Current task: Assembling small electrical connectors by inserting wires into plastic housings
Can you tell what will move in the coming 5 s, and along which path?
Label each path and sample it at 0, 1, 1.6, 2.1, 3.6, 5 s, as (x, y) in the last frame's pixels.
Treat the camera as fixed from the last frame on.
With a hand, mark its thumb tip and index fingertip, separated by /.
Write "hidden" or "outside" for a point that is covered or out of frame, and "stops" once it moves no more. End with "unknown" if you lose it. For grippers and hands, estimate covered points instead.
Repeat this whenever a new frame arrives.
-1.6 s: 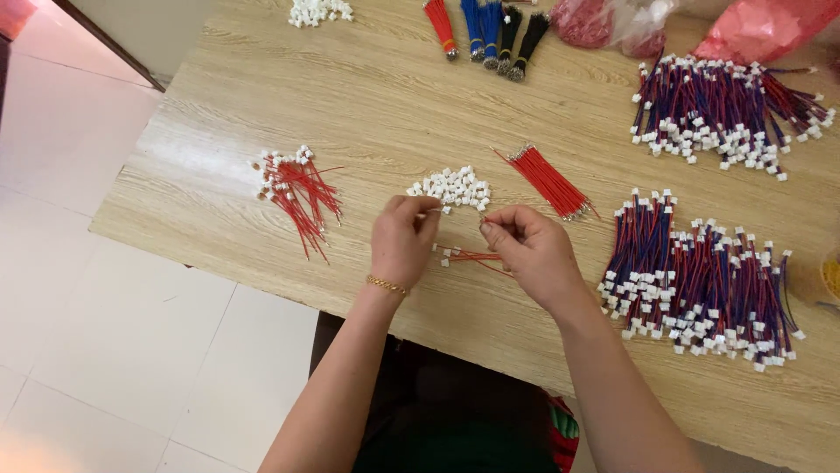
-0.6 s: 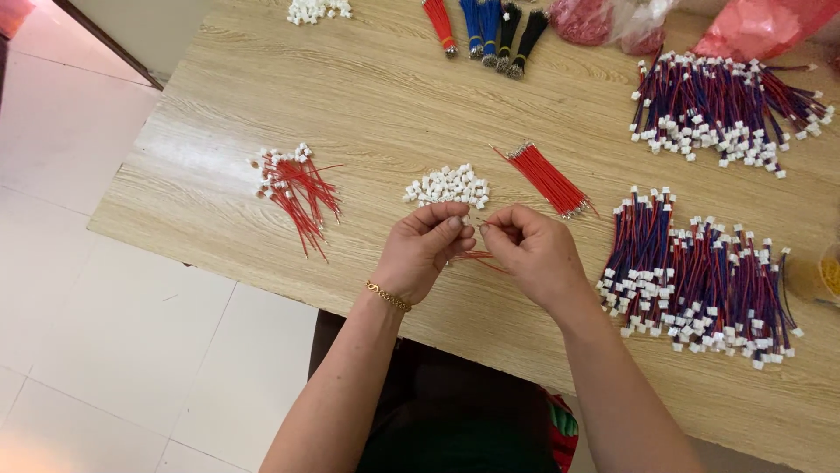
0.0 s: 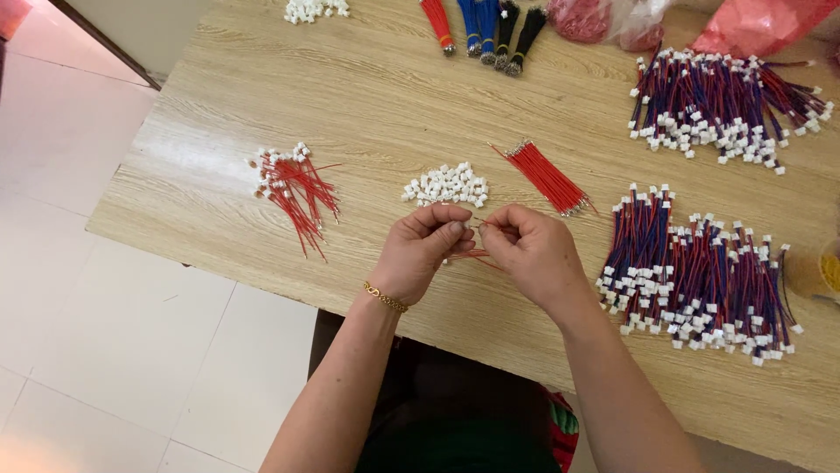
white connector housing: (466, 225) (457, 231) (431, 231) stops
white connector housing: hidden hidden (444, 206) (445, 206) (460, 224) (464, 213)
single red wire: hidden hidden hidden (480, 221) (472, 228) (493, 241)
left hand: (460, 225)/(465, 214) (450, 232)/(454, 224) (430, 220)/(424, 205) (448, 211)/(446, 206) (456, 227)/(456, 214) outside/(662, 345)
right hand: (484, 231)/(483, 234) (464, 235)/(463, 242) (493, 212)/(492, 212) (481, 225)/(477, 214) (477, 232)/(480, 235) outside/(419, 362)

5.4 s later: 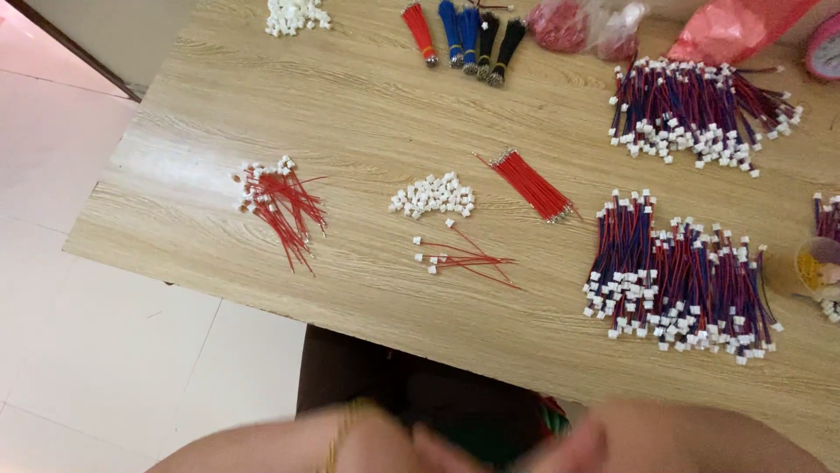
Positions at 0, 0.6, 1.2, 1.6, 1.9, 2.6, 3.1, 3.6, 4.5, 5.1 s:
small bunch of red wires: hidden (526, 179) (546, 146) (573, 129) (587, 121) (542, 201) (535, 197) (544, 164) (501, 211) (488, 220)
right hand: (442, 442)/(356, 356) (517, 179)/(534, 180) (549, 154)/(547, 158) (576, 138)/(568, 143) (587, 131)/(583, 137) (534, 220)/(533, 203) (533, 217)/(533, 203) (541, 176)/(542, 177) (474, 213)/(474, 212) (458, 225)/(461, 221)

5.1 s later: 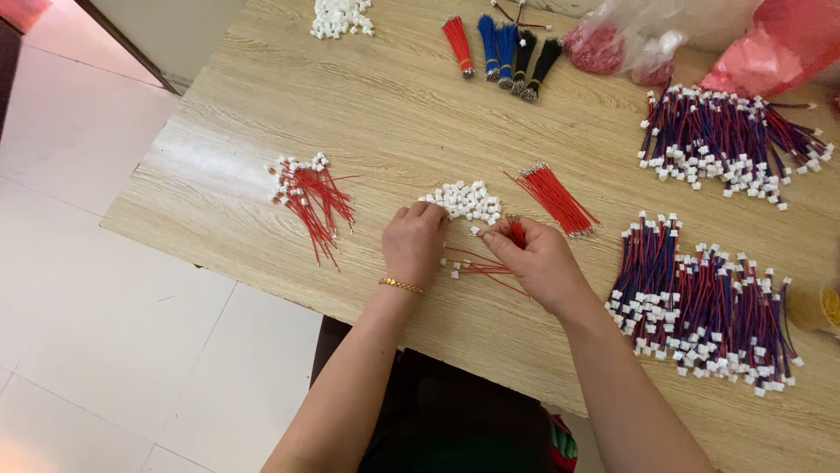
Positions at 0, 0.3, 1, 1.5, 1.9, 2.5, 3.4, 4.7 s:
small bunch of red wires: (518, 234) (517, 237) (513, 249) (511, 246) (511, 246) (506, 246) (552, 210) (497, 233)
white connector housing: hidden (442, 215) (470, 246) (471, 247) (474, 247) (468, 242) (446, 247) (446, 247)
left hand: (443, 219)/(442, 219) (443, 221)/(443, 214) (470, 256)/(465, 238) (471, 254)/(466, 237) (474, 256)/(470, 235) (462, 248)/(464, 234) (439, 235)/(435, 219) (465, 232)/(467, 226)
right hand: (488, 236)/(491, 233) (494, 241)/(493, 244) (483, 252)/(492, 260) (486, 248)/(495, 257) (484, 247)/(496, 257) (481, 250)/(488, 255) (537, 206)/(536, 205) (485, 238)/(482, 236)

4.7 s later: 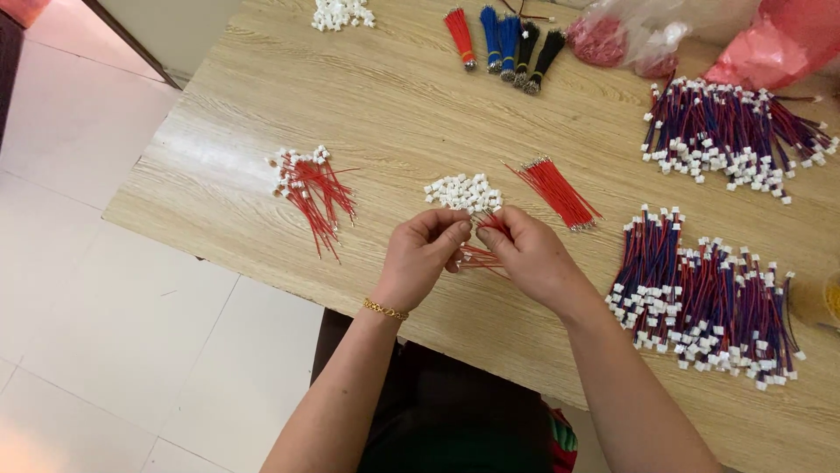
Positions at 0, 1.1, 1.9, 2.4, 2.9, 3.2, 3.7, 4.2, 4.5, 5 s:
small bunch of red wires: (499, 226) (510, 224) (497, 235) (490, 235) (530, 201) (512, 213) (507, 214) (520, 209) (522, 216) (520, 218)
white connector housing: (469, 221) (466, 225) (471, 231) (469, 234) (463, 241) (463, 241) hidden hidden hidden hidden
left hand: (466, 225)/(469, 219) (460, 226)/(469, 212) (462, 224)/(472, 221) (463, 231)/(470, 224) (439, 218)/(437, 209) (434, 203)/(428, 198) (476, 224)/(473, 213) (475, 223)/(474, 217) (476, 223)/(478, 213) (464, 222)/(472, 207)
right hand: (486, 232)/(483, 229) (485, 231)/(490, 231) (486, 237)/(491, 232) (479, 237)/(483, 233) (521, 205)/(515, 190) (494, 219)/(493, 218) (492, 222)/(492, 223) (501, 216)/(499, 220) (494, 221)/(497, 215) (492, 226)/(496, 221)

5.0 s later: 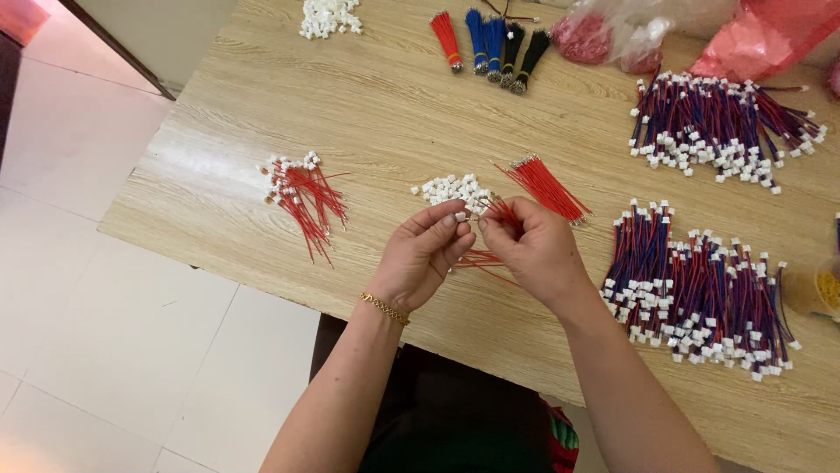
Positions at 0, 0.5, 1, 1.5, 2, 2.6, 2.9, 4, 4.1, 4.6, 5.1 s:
small bunch of red wires: (505, 215) (508, 218) (502, 222) (496, 222) (504, 230) (529, 197) (530, 212) (513, 219) (513, 219) (503, 226) (497, 223)
white connector housing: (461, 217) (461, 222) (464, 224) (467, 224) (451, 233) hidden hidden hidden hidden hidden hidden
left hand: (452, 222)/(460, 206) (457, 227)/(457, 205) (459, 231)/(457, 208) (461, 228)/(458, 211) (450, 238)/(448, 221) (488, 228)/(487, 215) (483, 211)/(481, 209) (463, 227)/(470, 215) (464, 227)/(472, 215) (467, 227)/(473, 217) (461, 223)/(469, 217)
right hand: (478, 225)/(482, 219) (481, 227)/(485, 225) (480, 232)/(485, 232) (482, 229)/(487, 228) (483, 229)/(481, 230) (520, 207)/(519, 203) (512, 219)/(514, 215) (493, 226)/(492, 227) (492, 225)/(493, 228) (486, 229)/(491, 235) (483, 226)/(484, 231)

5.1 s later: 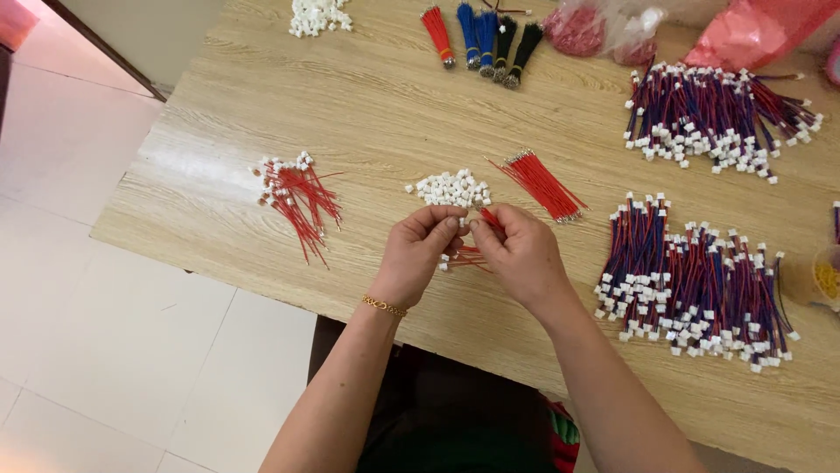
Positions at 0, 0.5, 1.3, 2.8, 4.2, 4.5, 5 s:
white connector housing: (463, 222) (463, 223) (438, 234) hidden hidden hidden hidden
white connector housing: hidden (409, 188) (411, 186) (452, 216) (465, 225) (446, 233) hidden
left hand: (456, 220)/(464, 213) (456, 221)/(464, 215) (412, 193)/(410, 181) (444, 216)/(455, 204) (460, 223)/(465, 221) (448, 229)/(449, 226) (472, 227)/(472, 221)
right hand: (477, 222)/(479, 228) (473, 225)/(474, 225) (488, 211)/(485, 212) (479, 227)/(478, 223) (472, 228)/(472, 232) (485, 221)/(477, 235) (474, 228)/(472, 240)

